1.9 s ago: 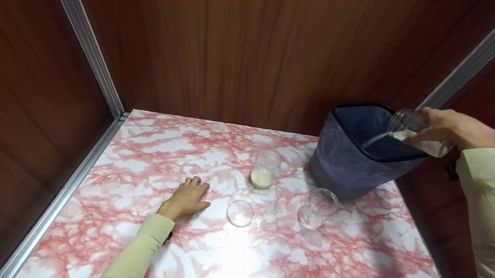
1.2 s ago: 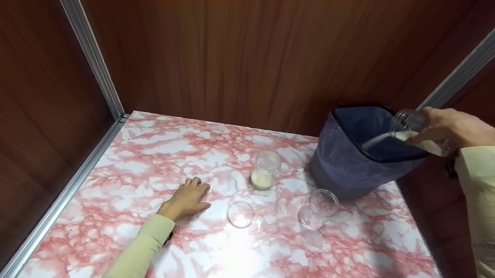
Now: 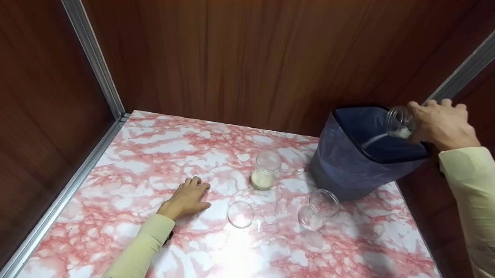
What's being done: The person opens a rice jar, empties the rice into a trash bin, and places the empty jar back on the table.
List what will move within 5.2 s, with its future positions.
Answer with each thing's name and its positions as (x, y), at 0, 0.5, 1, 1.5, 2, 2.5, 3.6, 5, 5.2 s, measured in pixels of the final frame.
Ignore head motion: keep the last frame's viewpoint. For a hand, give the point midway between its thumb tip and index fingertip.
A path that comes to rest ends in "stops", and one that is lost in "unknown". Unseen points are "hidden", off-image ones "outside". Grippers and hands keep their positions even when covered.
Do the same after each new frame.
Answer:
clear plastic rice jar: (407, 124) (400, 122) (387, 125) (383, 123) (379, 126) (379, 133) (414, 127) (366, 217) (361, 219)
left hand: (214, 194) (214, 193) (214, 193) (213, 193) (213, 193) (213, 193) (213, 193) (222, 184) (233, 177)
right hand: (412, 125) (408, 120) (396, 116) (393, 114) (390, 120) (389, 122) (421, 124) (377, 211) (372, 213)

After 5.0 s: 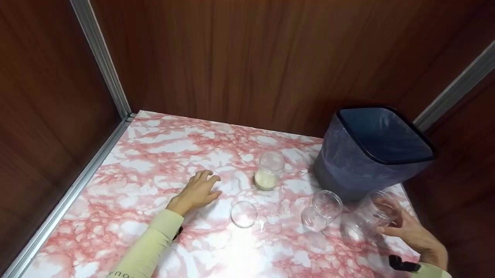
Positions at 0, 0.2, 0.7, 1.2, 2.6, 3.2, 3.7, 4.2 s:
clear plastic rice jar: (369, 217) (365, 218) (339, 215) (351, 211) stops
clear plastic rice jar: (268, 172) (268, 172) (268, 172) (269, 173) (277, 175) (307, 178) (311, 204) (303, 207)
clear round jar lid: (271, 161) (271, 161) (271, 161) (272, 161) (279, 162) (307, 157) (317, 182) (309, 187)
left hand: (226, 184) (236, 177) (273, 158) (279, 162) (291, 159) (322, 162) (333, 189) (335, 190)
right hand: (381, 212) (377, 214) (371, 211) (378, 208) (342, 177) (316, 169) unknown

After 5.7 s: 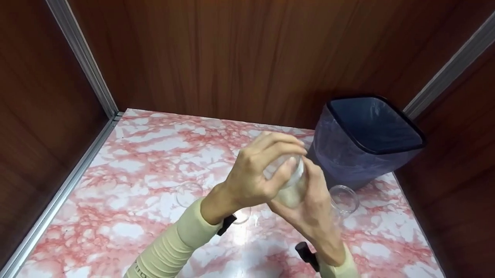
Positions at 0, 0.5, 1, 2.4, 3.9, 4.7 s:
clear plastic rice jar: (287, 181) (300, 220) (287, 215) (386, 151) (415, 134) (420, 132)
clear round jar lid: (282, 166) (302, 201) (286, 202) (224, 185) (224, 178) (224, 178)
left hand: (304, 160) (314, 212) (310, 209) (243, 190) (238, 185) (239, 187)

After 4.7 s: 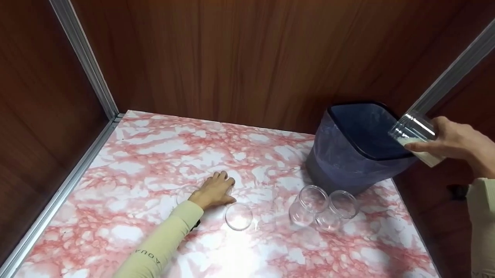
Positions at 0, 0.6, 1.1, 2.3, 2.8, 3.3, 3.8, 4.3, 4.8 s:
clear plastic rice jar: (418, 138) (422, 139) (424, 141) (418, 138) (420, 138) (417, 135) (418, 130) (416, 127) (407, 123)
right hand: (426, 136) (428, 137) (429, 138) (423, 136) (424, 137) (424, 136) (423, 130) (420, 126) (419, 124)

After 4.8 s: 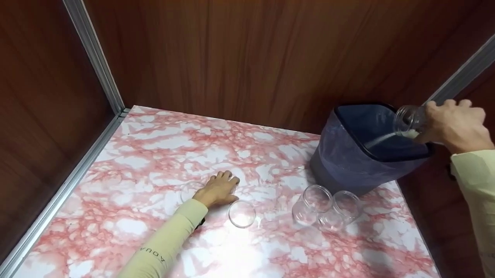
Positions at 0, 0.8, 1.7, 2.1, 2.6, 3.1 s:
clear plastic rice jar: (415, 124) (394, 128) (397, 128) (411, 133) (413, 148) (414, 181)
right hand: (427, 126) (406, 118) (413, 122) (423, 134) (422, 153) (421, 181)

